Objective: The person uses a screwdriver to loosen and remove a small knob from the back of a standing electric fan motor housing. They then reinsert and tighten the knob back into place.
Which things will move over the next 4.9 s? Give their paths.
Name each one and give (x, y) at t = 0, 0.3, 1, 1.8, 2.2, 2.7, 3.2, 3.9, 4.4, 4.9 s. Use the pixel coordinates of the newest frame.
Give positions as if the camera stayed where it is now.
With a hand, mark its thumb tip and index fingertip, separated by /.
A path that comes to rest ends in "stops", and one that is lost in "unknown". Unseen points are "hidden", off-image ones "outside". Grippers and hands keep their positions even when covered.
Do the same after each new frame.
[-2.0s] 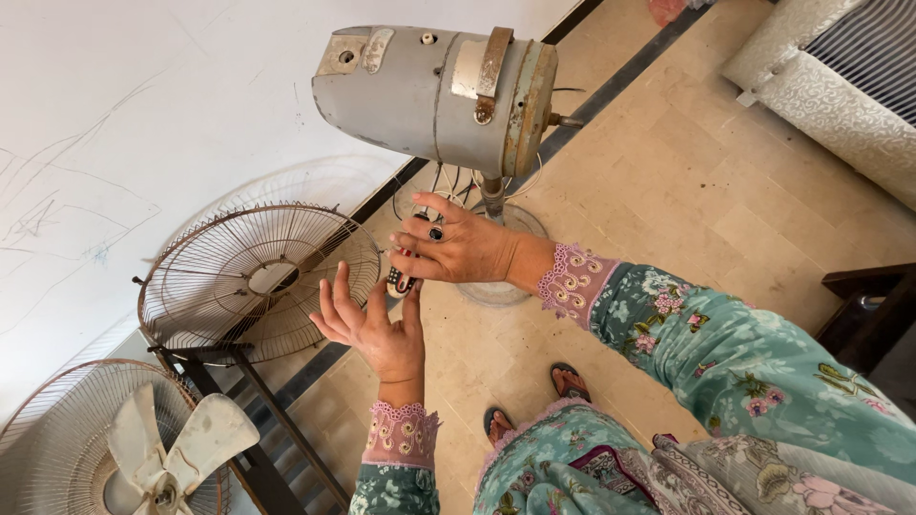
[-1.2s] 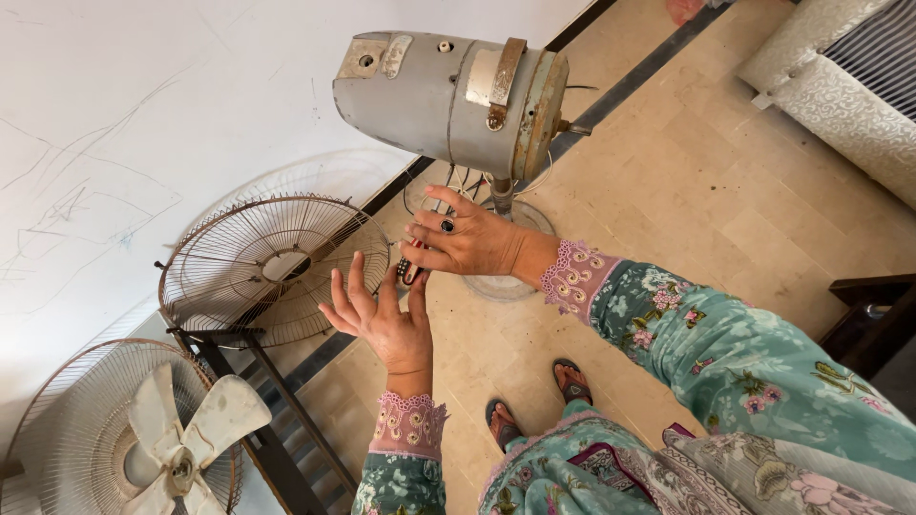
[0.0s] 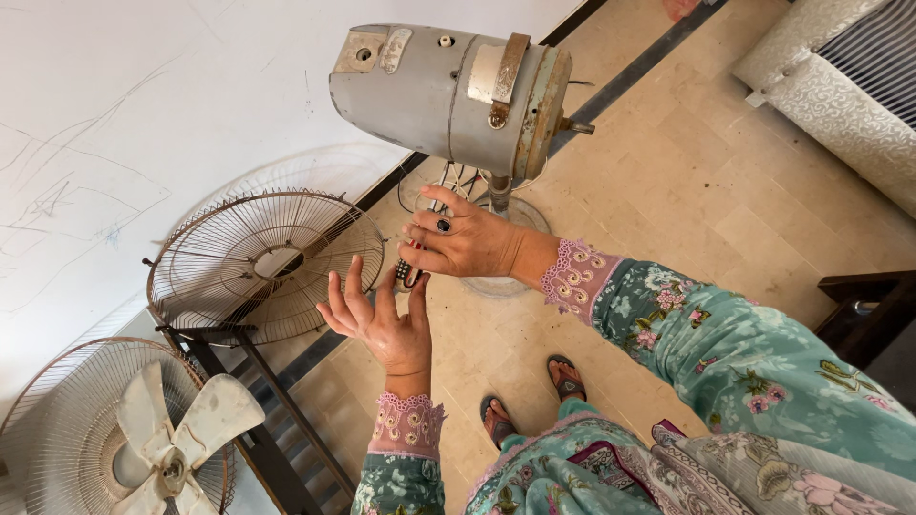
right hand: (417, 252)/(406, 249) (418, 256)/(408, 253) (417, 252)/(408, 250) (418, 252)/(404, 248) (418, 256)/(409, 254) (415, 252)/(405, 253) (415, 250)/(404, 250) (417, 255)/(402, 254) (450, 182)/(444, 165) (463, 191)/(467, 181)

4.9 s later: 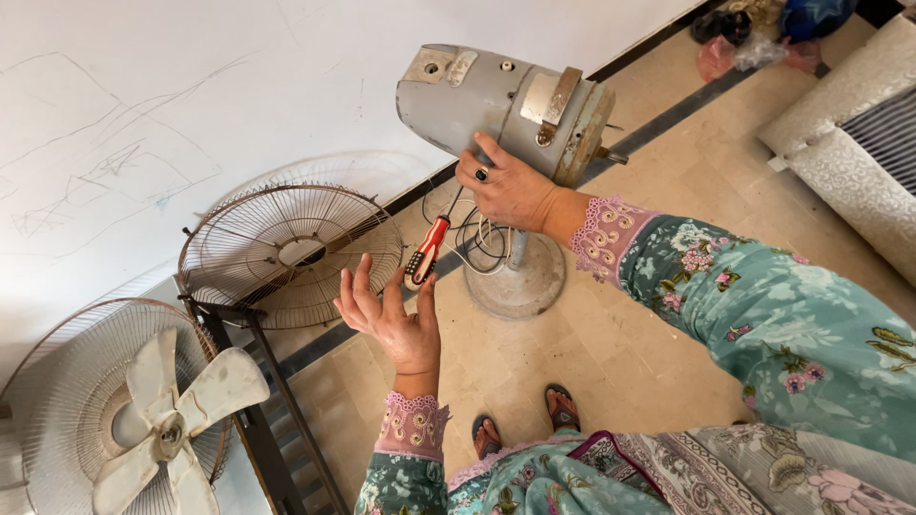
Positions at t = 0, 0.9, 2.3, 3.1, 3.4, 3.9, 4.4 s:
right hand: (492, 197)/(496, 189) (496, 207)/(495, 195) (490, 212)/(492, 204) (493, 210)/(496, 201) (495, 209)/(499, 203) (497, 214)/(504, 208) (499, 213)/(506, 208)

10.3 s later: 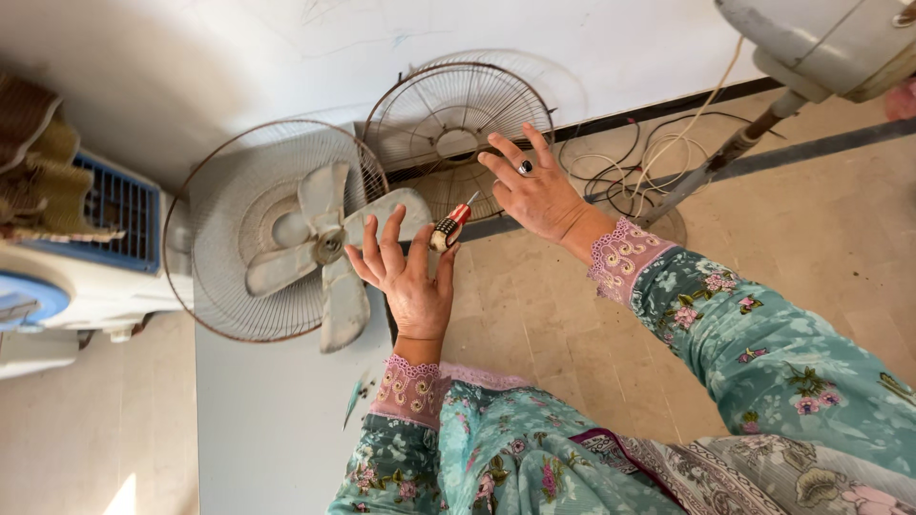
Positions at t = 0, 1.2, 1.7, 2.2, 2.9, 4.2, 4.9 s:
screwdriver with stars-and-stripes handle: (454, 222) (352, 287) (319, 289) (337, 301) (364, 336) (610, 225) (815, 132)
left hand: (452, 250)/(433, 229) (357, 313)/(335, 295) (326, 323)/(299, 303) (350, 345)/(318, 322) (368, 366)/(348, 349) (602, 245)/(598, 218) (805, 153)/(821, 112)
right hand: (503, 191)/(512, 191) (419, 300)/(425, 300) (409, 315)/(414, 307) (415, 313)/(418, 301) (427, 333)/(419, 314) (610, 237)/(617, 211) (798, 153)/(831, 109)

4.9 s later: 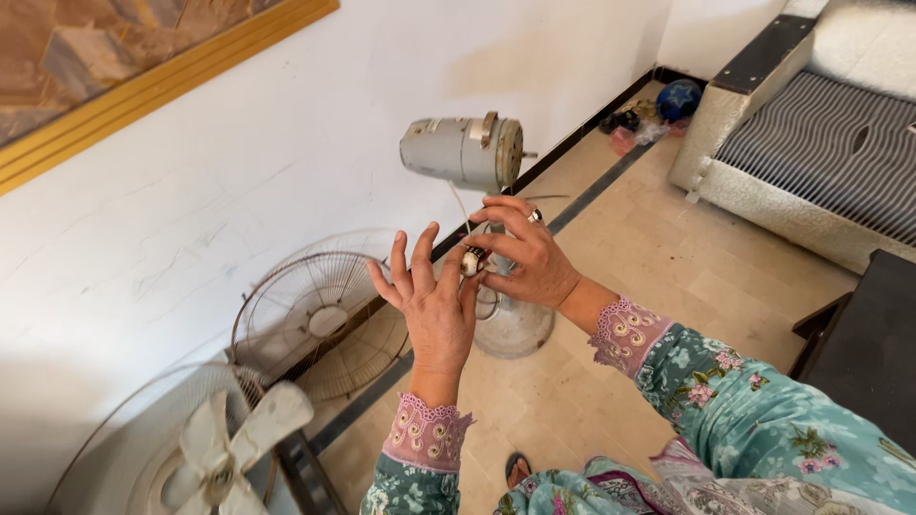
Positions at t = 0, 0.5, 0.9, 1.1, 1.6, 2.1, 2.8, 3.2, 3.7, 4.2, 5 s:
screwdriver with stars-and-stripes handle: (474, 260) (481, 142) (468, 77) (466, 74) (462, 75) (447, 113) (449, 125) (457, 126) (455, 139) (442, 143) (447, 144)
grey pedestal fan motor housing: (461, 152) (461, 152) (461, 152) (409, 155) (408, 169) (405, 191) (417, 195) (419, 189) stops
left hand: (479, 276)/(464, 248) (485, 166)/(459, 131) (481, 169)/(436, 133) (482, 171)/(436, 135) (472, 188)/(429, 140) (461, 224)/(427, 173) (447, 258)/(421, 177) (432, 261)/(421, 180) (445, 257)/(412, 177) (439, 180)/(398, 123) (446, 176)/(393, 110)
right hand: (479, 276)/(468, 244) (480, 160)/(478, 123) (466, 100)/(465, 58) (462, 95)/(463, 54) (457, 95)/(459, 58) (447, 132)/(444, 100) (447, 143)/(443, 115) (457, 142)/(445, 115) (463, 146)/(441, 116) (453, 146)/(435, 96) (458, 148)/(441, 90)

